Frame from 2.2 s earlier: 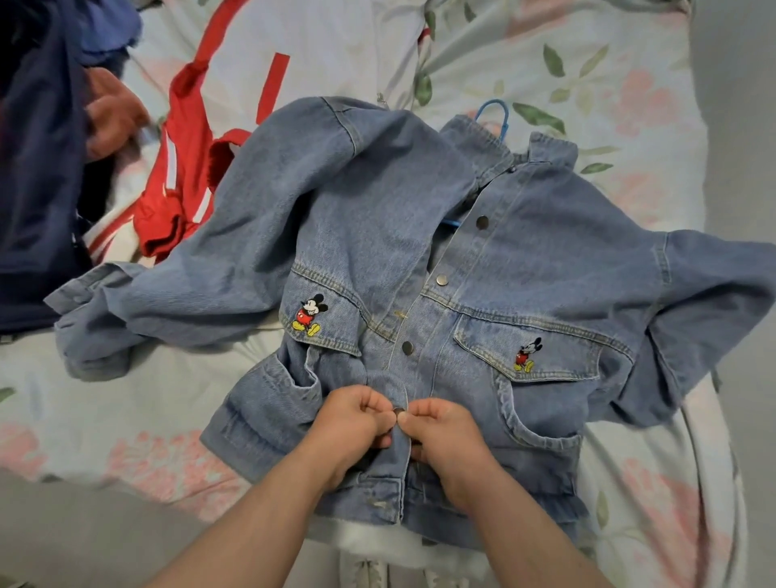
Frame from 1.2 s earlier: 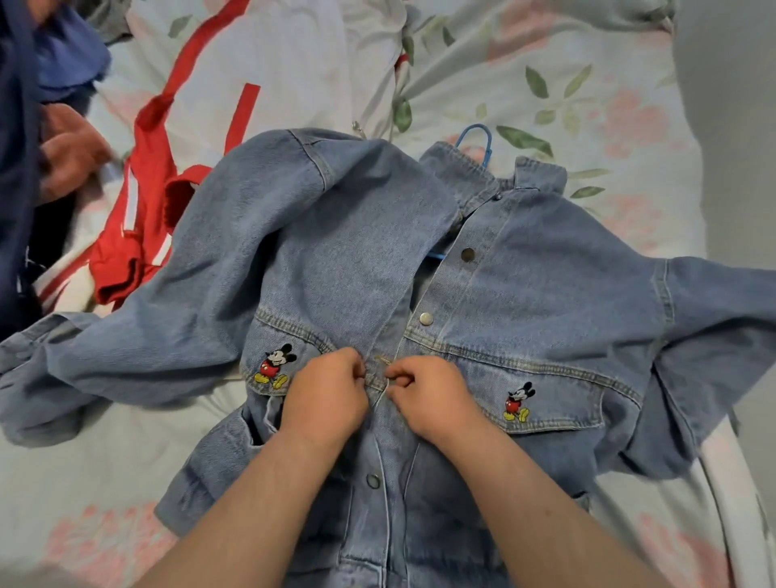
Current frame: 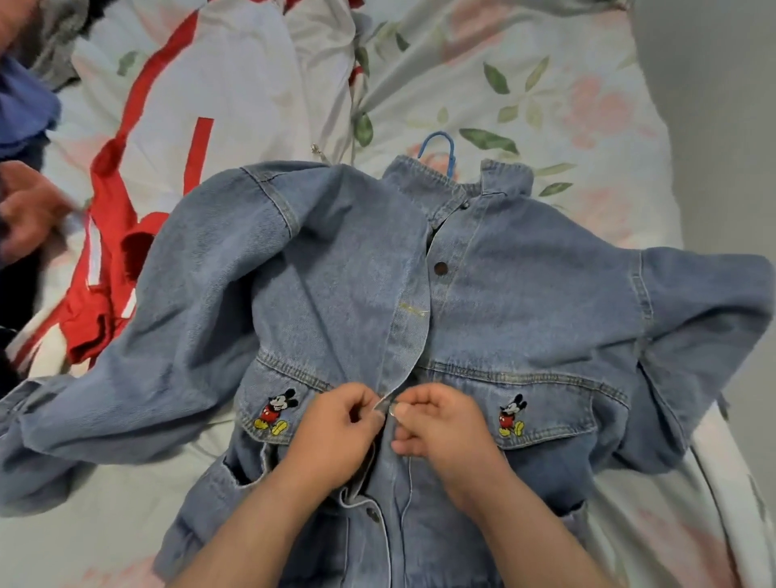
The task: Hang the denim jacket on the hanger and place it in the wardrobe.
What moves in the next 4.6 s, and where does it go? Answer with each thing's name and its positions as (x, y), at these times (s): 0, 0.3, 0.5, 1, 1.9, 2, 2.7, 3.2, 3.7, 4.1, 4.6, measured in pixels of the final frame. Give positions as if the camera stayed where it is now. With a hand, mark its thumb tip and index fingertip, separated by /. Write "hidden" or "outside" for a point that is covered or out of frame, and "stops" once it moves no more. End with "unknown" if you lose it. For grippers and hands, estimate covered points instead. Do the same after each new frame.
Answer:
left hand: (377, 412)/(373, 425) (369, 416)/(376, 413) (374, 392)/(379, 404) (364, 415)/(367, 411) (398, 418)/(392, 415) (397, 424)/(393, 413) (391, 411)/(404, 413) (395, 412)/(394, 411) (395, 422)/(391, 422) (392, 419)/(384, 413) (385, 419)/(384, 408)
right hand: (395, 409)/(396, 407) (384, 418)/(385, 403) (391, 414)/(390, 403) (376, 419)/(378, 405) (403, 420)/(398, 409) (404, 419)/(398, 407) (401, 401)/(406, 412) (410, 420)/(414, 411) (394, 408)/(391, 404) (403, 415)/(391, 407) (399, 410)/(409, 414)

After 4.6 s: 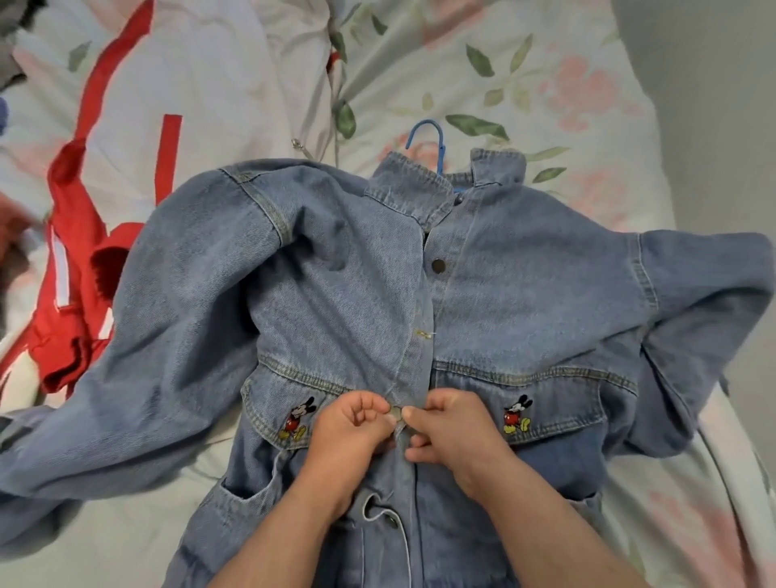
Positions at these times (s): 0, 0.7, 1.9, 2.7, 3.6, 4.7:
blue denim jacket: (415, 354) (417, 356) (412, 343) (415, 345) (414, 347) (426, 324)
left hand: (391, 423)/(389, 413) (365, 291)/(364, 278) (396, 336)/(404, 318) (408, 328)/(421, 319) (405, 330)/(405, 335) (408, 249)/(425, 238)
right hand: (405, 413)/(416, 417) (443, 336)/(435, 311) (403, 334)/(401, 318) (414, 332)/(413, 319) (417, 329)/(416, 328) (450, 257)/(439, 261)

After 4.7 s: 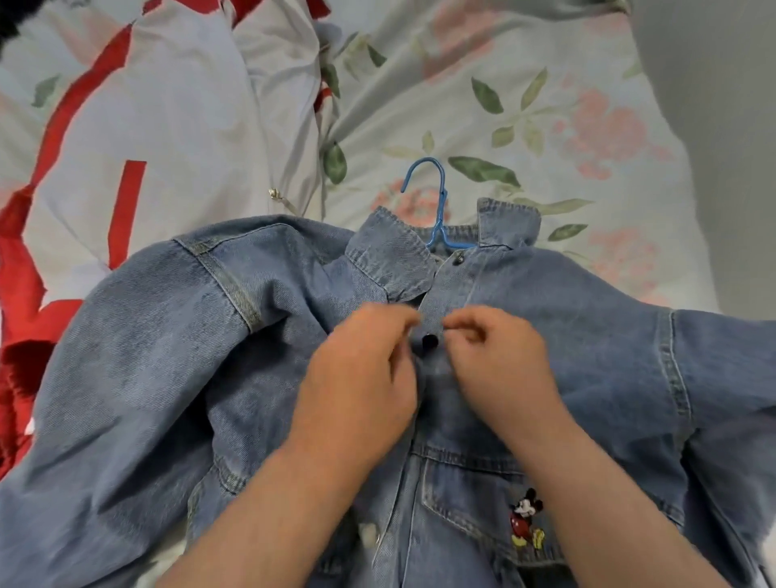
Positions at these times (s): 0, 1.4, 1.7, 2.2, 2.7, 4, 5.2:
blue denim jacket: (418, 424) (420, 409) (421, 406) (425, 413) (421, 417) (425, 402) (404, 375)
left hand: (398, 336)/(418, 322) (419, 342)/(432, 347) (417, 345)/(449, 338) (435, 353)/(442, 344) (436, 352)/(432, 344) (406, 293)/(418, 255) (383, 373)/(378, 324)
right hand: (451, 332)/(437, 335) (435, 340)/(437, 338) (435, 340)/(435, 338) (430, 319)/(431, 339) (444, 332)/(439, 353) (428, 335)/(431, 323) (423, 366)/(431, 311)

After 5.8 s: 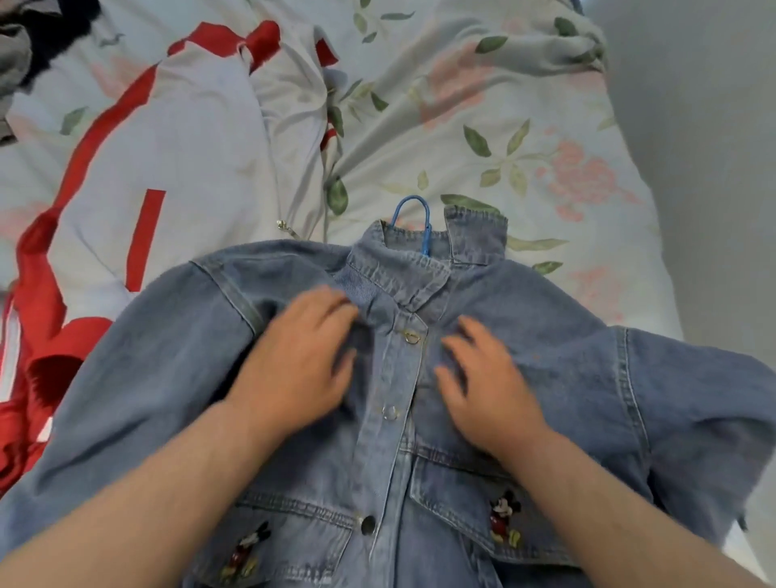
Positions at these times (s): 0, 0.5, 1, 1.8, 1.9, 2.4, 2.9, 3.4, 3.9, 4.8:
blue denim jacket: (394, 424) (396, 443) (418, 421) hidden hidden hidden hidden hidden hidden hidden
dark blue clothes hanger: (427, 236) (431, 238) (460, 97) hidden hidden hidden hidden hidden hidden hidden
left hand: (349, 353)/(348, 308) (358, 297)/(316, 295) (297, 223)/(270, 204) unknown
right hand: (437, 367)/(444, 334) (480, 287)/(504, 318) (563, 196)/(578, 234) unknown

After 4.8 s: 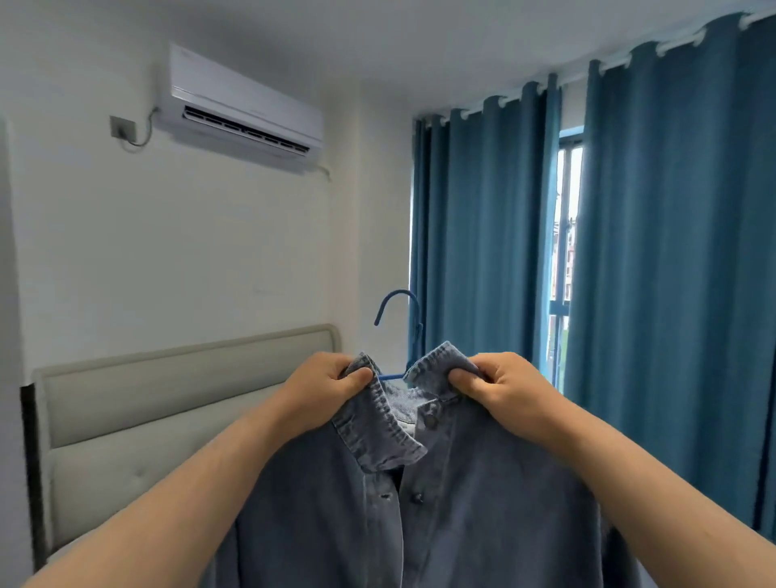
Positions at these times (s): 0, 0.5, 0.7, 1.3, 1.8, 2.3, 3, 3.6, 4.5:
blue denim jacket: (410, 497) (273, 510) (202, 507) (35, 526) (36, 485) (9, 468) outside outside outside
dark blue clothes hanger: (418, 342) (297, 369) (226, 371) (74, 385) (56, 393) (19, 394) outside outside outside
left hand: (368, 369)/(346, 393) (243, 376)/(209, 400) (169, 410)/(132, 425) (11, 425)/outside (7, 426)/(4, 421) outside outside outside outside
right hand: (448, 369)/(459, 394) (324, 408)/(332, 428) (258, 403)/(281, 418) (111, 411)/(147, 413) (84, 411)/(118, 405) (43, 406)/(58, 406) outside/(1, 414) outside outside

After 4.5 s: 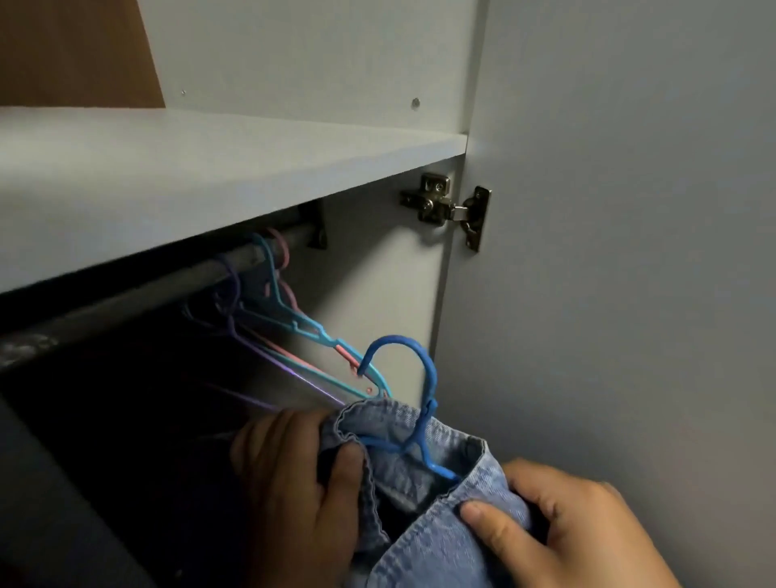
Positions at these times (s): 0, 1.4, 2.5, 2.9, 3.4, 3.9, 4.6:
blue denim jacket: (418, 527) (356, 539) (297, 402) (285, 406) (259, 416) (258, 443) (260, 470)
dark blue clothes hanger: (422, 427) (328, 397) (257, 323) (251, 323) (214, 334) (207, 351) (206, 356)
left hand: (351, 442)/(341, 419) (255, 326)/(224, 311) (156, 281)/(112, 282) (152, 278)/(108, 282) (127, 290)/(111, 282) (124, 286)/(109, 280) (123, 296)/(112, 277)
right hand: (459, 517)/(457, 493) (393, 439)/(420, 460) (325, 353)/(346, 364) (313, 343)/(343, 362) (288, 357)/(304, 374) (285, 402)/(296, 414) (268, 435)/(276, 432)

